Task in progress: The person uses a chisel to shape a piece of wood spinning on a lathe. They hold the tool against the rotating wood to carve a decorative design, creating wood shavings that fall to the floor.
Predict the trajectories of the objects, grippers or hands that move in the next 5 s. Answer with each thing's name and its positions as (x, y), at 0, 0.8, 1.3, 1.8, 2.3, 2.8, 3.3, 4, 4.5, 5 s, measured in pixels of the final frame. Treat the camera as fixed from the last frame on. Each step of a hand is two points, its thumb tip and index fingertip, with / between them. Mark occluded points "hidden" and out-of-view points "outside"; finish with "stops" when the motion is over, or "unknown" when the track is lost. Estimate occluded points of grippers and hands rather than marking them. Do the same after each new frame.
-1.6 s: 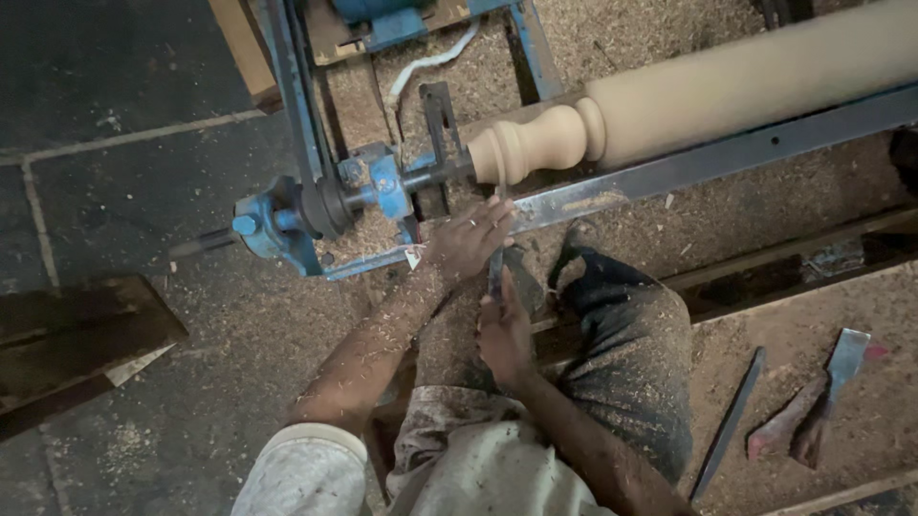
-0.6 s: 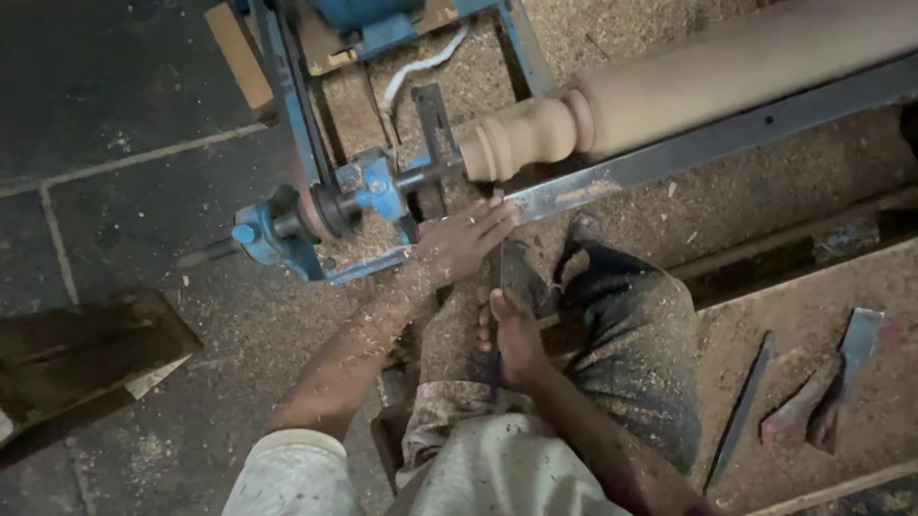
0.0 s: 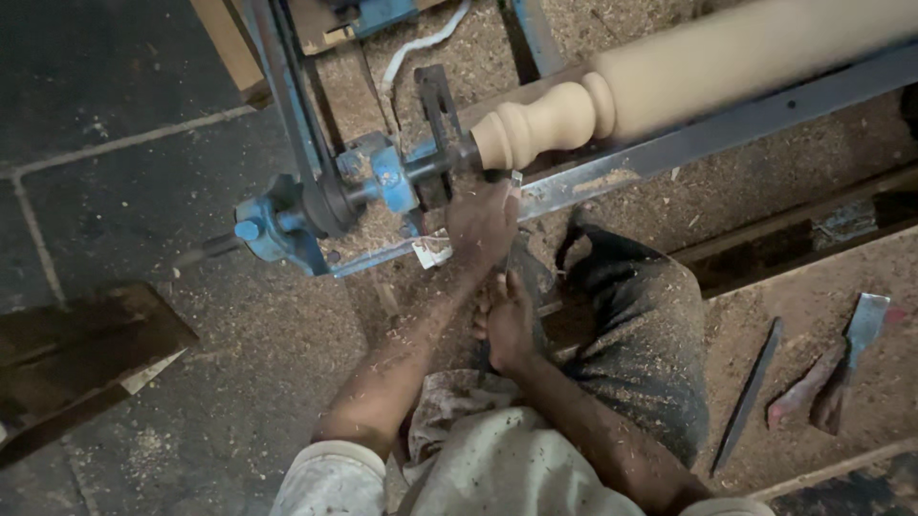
long narrow steel chisel: (508, 277) (511, 276) (523, 271) (537, 267) (552, 262) (560, 259) (573, 263) (587, 243) stops
left hand: (515, 194)/(508, 189) (512, 192)/(509, 181) (516, 190)/(507, 182) (520, 189)/(510, 193) (514, 192)/(502, 203) (523, 189)/(501, 207) (544, 235)/(514, 190) (499, 210)/(537, 183) (496, 197)/(538, 179) (525, 242)/(546, 205)
right hand: (497, 276)/(490, 286) (510, 276)/(504, 284) (520, 279)/(517, 286) (537, 273)/(536, 285) (553, 265)/(541, 268) (560, 261)/(547, 263) (575, 273)/(559, 282) (582, 246)/(570, 239) (583, 241)/(574, 228) (583, 242)/(576, 230)

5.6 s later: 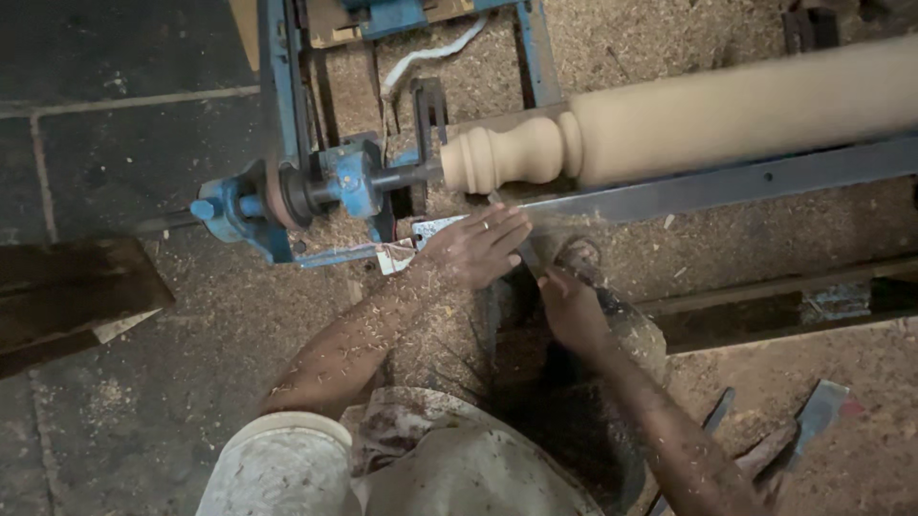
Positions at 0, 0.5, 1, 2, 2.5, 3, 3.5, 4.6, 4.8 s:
long narrow steel chisel: (542, 274) (516, 288) (497, 291) (473, 299) (463, 287) (464, 281) (466, 280) (471, 283) (473, 285)
left hand: (511, 258)/(522, 232) (506, 259)/(512, 230) (502, 253)/(499, 238) (471, 241)/(492, 219) (478, 251)/(486, 221) (477, 244)/(490, 213) (479, 248)/(489, 213) (481, 248)/(490, 220) (476, 250)/(485, 221)
right hand: (544, 282)/(547, 271) (516, 290)/(521, 266) (492, 295)/(493, 282) (466, 299)/(457, 307) (463, 283)/(451, 281) (459, 277)/(451, 279) (459, 275)/(445, 282) (471, 277)/(462, 270) (471, 279)/(463, 268)

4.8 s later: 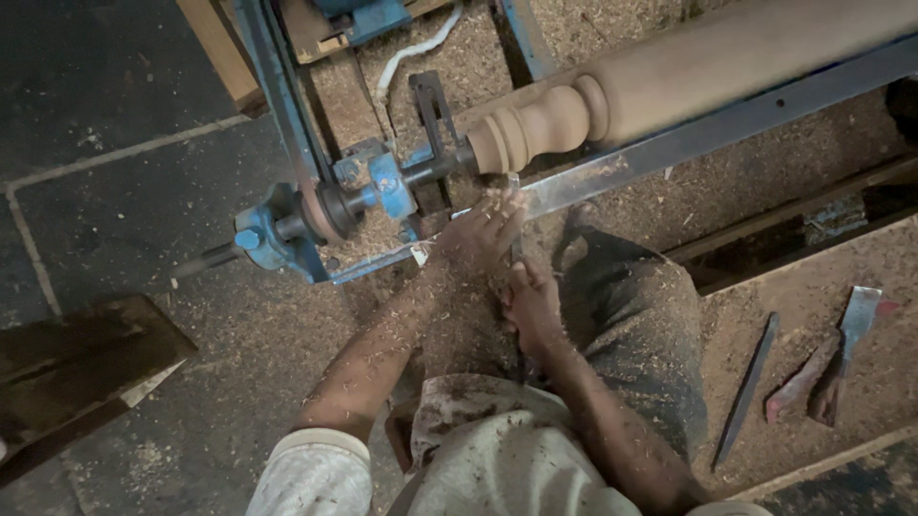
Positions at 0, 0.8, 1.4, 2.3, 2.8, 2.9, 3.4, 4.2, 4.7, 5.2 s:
long narrow steel chisel: (518, 269) (522, 269) (522, 269) (525, 264) (534, 261) (536, 260) (549, 255) (563, 250) (566, 240) (572, 230)
left hand: (516, 235)/(519, 206) (511, 237)/(522, 204) (507, 242)/(521, 205) (501, 235)/(518, 202) (506, 235)/(523, 204) (507, 238)/(522, 207) (512, 236)/(529, 205) (453, 274)/(511, 196) (456, 276)/(509, 194) (467, 249)/(515, 189)
right hand: (515, 264)/(503, 256) (521, 266)/(507, 262) (522, 267)/(511, 258) (524, 263)/(511, 258) (533, 260)/(524, 272) (535, 260)/(527, 271) (545, 258)/(535, 266) (557, 254)/(544, 253) (562, 244)/(552, 253) (568, 236)/(560, 237)

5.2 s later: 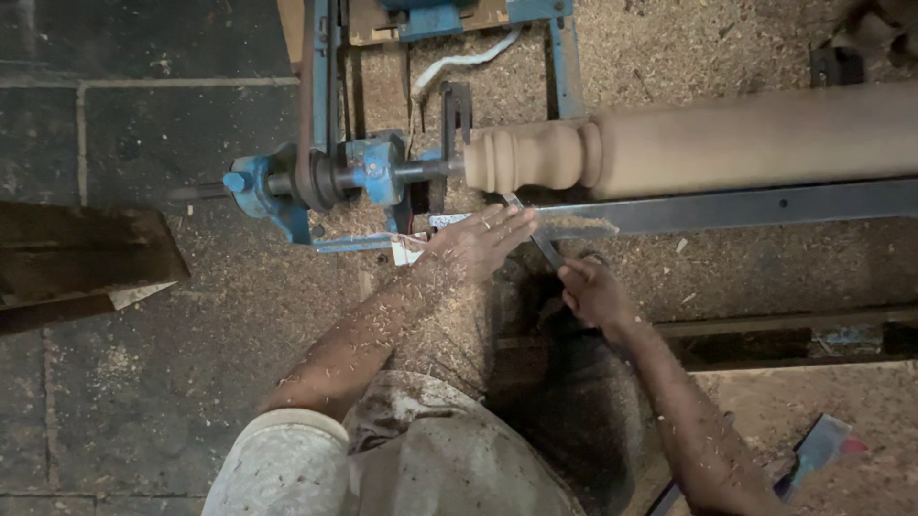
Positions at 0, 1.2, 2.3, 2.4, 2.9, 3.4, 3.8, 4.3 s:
long narrow steel chisel: (559, 265) (558, 269) (557, 280) (557, 281) (556, 279) (481, 303) (476, 287) (475, 282)
left hand: (438, 252)/(505, 207) (448, 263)/(512, 209) (516, 250)/(542, 222) (515, 249)/(541, 223) (514, 246)/(539, 223) (476, 263)/(503, 229) (472, 244)/(498, 221) (474, 243)/(498, 220)
right hand: (561, 270)/(555, 269) (558, 273)/(548, 280) (540, 291)/(543, 283) (545, 284)/(546, 292) (551, 272)/(552, 300) (490, 286)/(466, 296) (473, 284)/(485, 260) (471, 279)/(481, 254)

